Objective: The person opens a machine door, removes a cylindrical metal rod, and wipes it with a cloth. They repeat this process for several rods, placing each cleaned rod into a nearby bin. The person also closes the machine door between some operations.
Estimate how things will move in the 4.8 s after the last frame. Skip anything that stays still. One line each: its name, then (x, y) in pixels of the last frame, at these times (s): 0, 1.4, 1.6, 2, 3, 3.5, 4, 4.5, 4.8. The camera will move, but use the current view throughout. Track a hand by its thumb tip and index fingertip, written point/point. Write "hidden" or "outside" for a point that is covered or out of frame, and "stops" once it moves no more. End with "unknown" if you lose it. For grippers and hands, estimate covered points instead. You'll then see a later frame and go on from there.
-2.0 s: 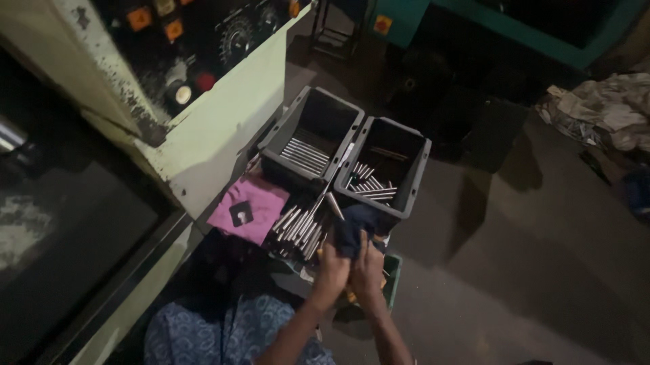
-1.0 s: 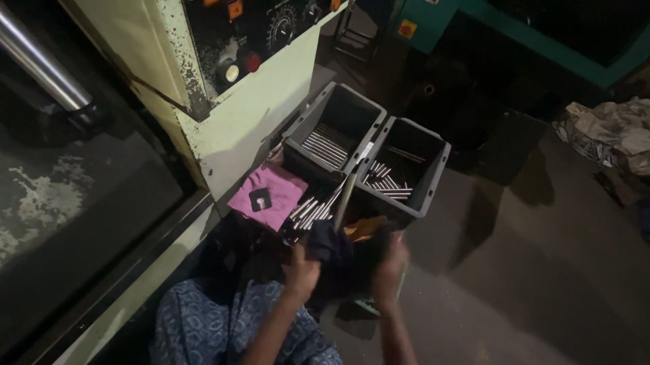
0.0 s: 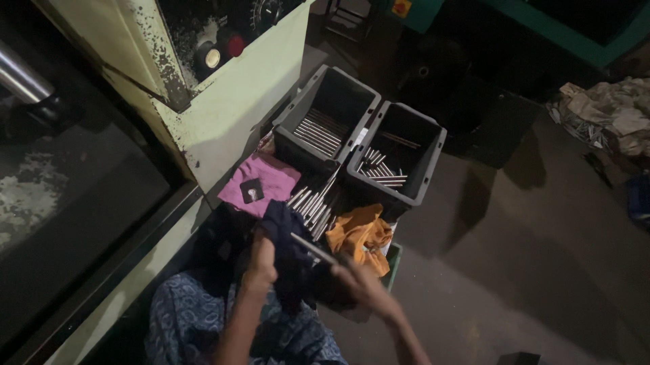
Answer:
dark blue cloth: (291, 253) (372, 257) (381, 240) (374, 230) (375, 215) (356, 264) (351, 242) (375, 247) (364, 254)
steel rod: (314, 249) (408, 213) hidden hidden hidden hidden hidden hidden hidden
steel rod: hidden hidden hidden hidden (356, 188) (388, 231) (381, 209) (378, 239) (378, 243)
left hand: (268, 221)/(280, 222) (319, 248)/(316, 241) (357, 253)/(354, 239) (362, 241)/(361, 234) (358, 209)/(353, 197) (335, 247)/(342, 233) (345, 258)/(341, 242) (354, 271)/(362, 243) (355, 268)/(360, 247)
right hand: (335, 267)/(339, 256) (446, 172)/(430, 186) (414, 142)/(413, 151) (389, 168)/(392, 170) (360, 249)/(381, 227) (444, 206)/(418, 204) (369, 232)/(361, 226) (408, 201)/(389, 205) (416, 204)/(404, 207)

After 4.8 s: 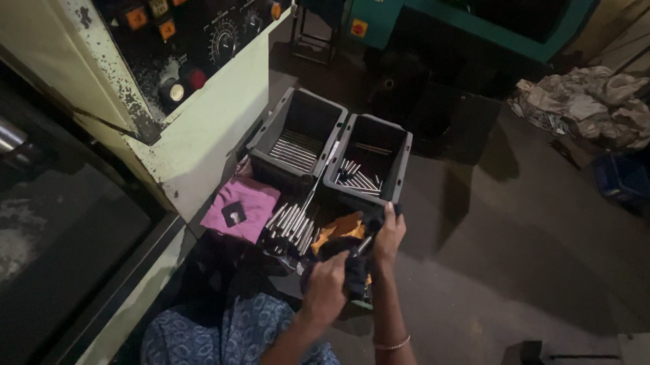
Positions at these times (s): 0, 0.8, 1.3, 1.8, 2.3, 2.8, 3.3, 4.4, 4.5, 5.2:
dark blue cloth: (350, 259) (317, 275) (321, 232) (366, 273) (357, 258) (346, 281) (402, 165) (368, 189) stops
sliding machine door: (56, 223) (56, 223) (56, 223) (56, 223) (56, 223) (56, 223) (56, 223) (56, 223) outside outside
steel rod: (363, 246) (339, 229) (325, 247) (382, 250) (357, 219) (340, 224) (295, 217) (250, 222) (234, 222) (169, 236)
left hand: (344, 274)/(346, 253) (293, 215)/(300, 210) (316, 215)/(315, 211) (348, 266)/(346, 249) (337, 258)/(337, 244) (332, 237)/(324, 231) (280, 208)/(287, 201) outside outside/(2, 74) (1, 85)/outside
right hand: (392, 205)/(382, 209) (362, 254)/(344, 257) (333, 263)/(332, 272) (419, 216)/(402, 228) (399, 207)/(381, 216) (343, 253)/(344, 244) (421, 158)/(427, 137) (262, 202)/(254, 209) (252, 204)/(243, 211) (205, 220)/(165, 223)

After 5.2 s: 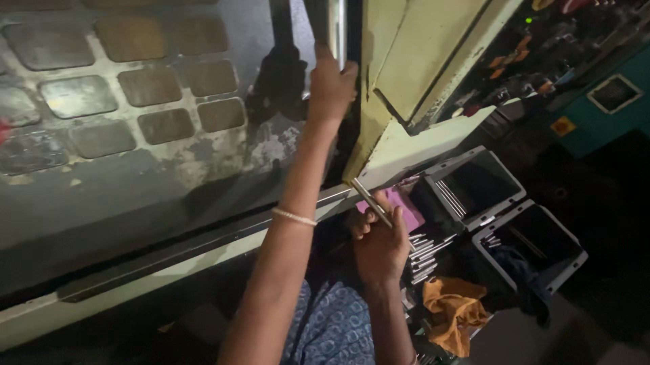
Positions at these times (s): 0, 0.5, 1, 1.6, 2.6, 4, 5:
sliding machine door: (162, 132) (68, 136) outside outside outside outside outside
steel rod: (372, 203) (332, 187) (246, 158) (147, 109) (143, 111) (120, 93) (101, 93)
steel rod: hidden hidden (104, 85) (104, 85) (123, 89) (147, 78) (123, 79)
left hand: (352, 61)/(338, 49) (219, 84)/(208, 61) outside outside outside outside outside
right hand: (403, 209)/(375, 193) (358, 186)/(333, 179) (274, 146)/(243, 147) (130, 71)/(118, 88) (140, 60)/(127, 68) (130, 87)/(136, 84) (102, 64)/(110, 75)

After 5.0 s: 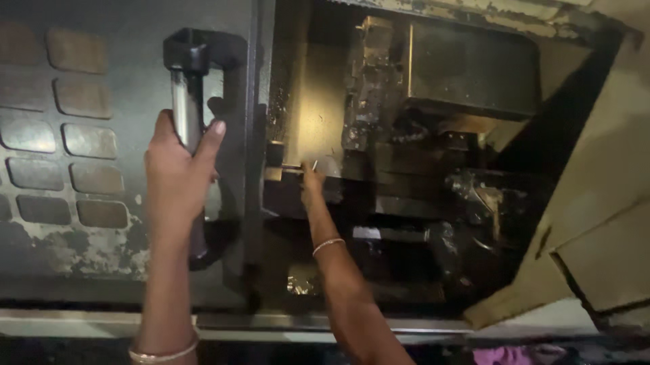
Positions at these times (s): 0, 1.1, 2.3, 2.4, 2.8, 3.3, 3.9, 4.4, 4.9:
sliding machine door: (112, 162) (266, 219) (488, 260) (481, 264) (462, 290) (457, 288) stops
steel rod: (314, 166) (441, 347) outside outside outside outside outside outside outside
left hand: (221, 126)/(198, 127) (332, 214)/(318, 204) (570, 239)/(550, 226) (561, 249)/(536, 222) (534, 283)/(521, 246) (455, 343)/(455, 328) outside/(463, 364) outside outside
right hand: (302, 149)/(302, 157) (440, 310)/(437, 311) (628, 347)/outside (631, 360)/outside outside outside outside outside outside

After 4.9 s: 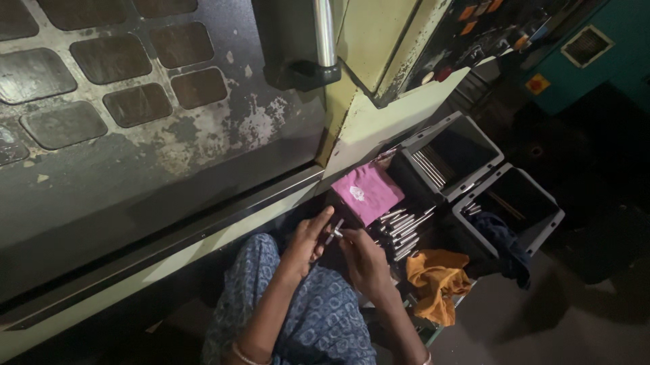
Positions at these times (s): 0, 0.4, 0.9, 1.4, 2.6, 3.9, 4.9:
steel rod: (338, 234) (343, 245) (349, 229) (381, 194) (426, 211) hidden hidden
steel rod: hidden hidden hidden hidden hidden (386, 247) (373, 242)
small black square gauge: (330, 230) (337, 235) (334, 231) (361, 192) stops
left hand: (327, 211)/(327, 233) (336, 216)/(338, 235) (324, 221)/(329, 234) (323, 231)/(325, 224) (361, 230)/(364, 226) (354, 245)/(353, 247) (361, 245)/(354, 243)
right hand: (343, 244)/(343, 234) (344, 252)/(342, 242) (340, 228)/(335, 236) (366, 190)/(382, 184) (434, 202)/(425, 203) (390, 243)/(383, 244) (387, 242)/(378, 242)

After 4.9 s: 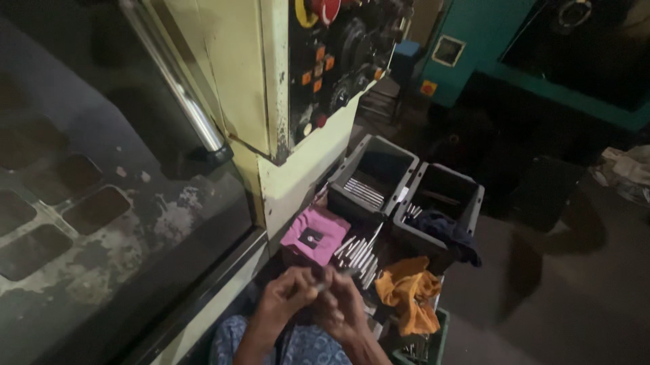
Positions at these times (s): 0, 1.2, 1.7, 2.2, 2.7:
left hand: (316, 291)/(310, 292) (281, 345)/(278, 320) (280, 328)/(282, 321) (291, 331)/(272, 301) (291, 339)/(279, 308)
right hand: (341, 277)/(333, 281) (293, 321)/(291, 322) (288, 332)/(286, 326) (290, 330)/(284, 320) (289, 334)/(285, 318)

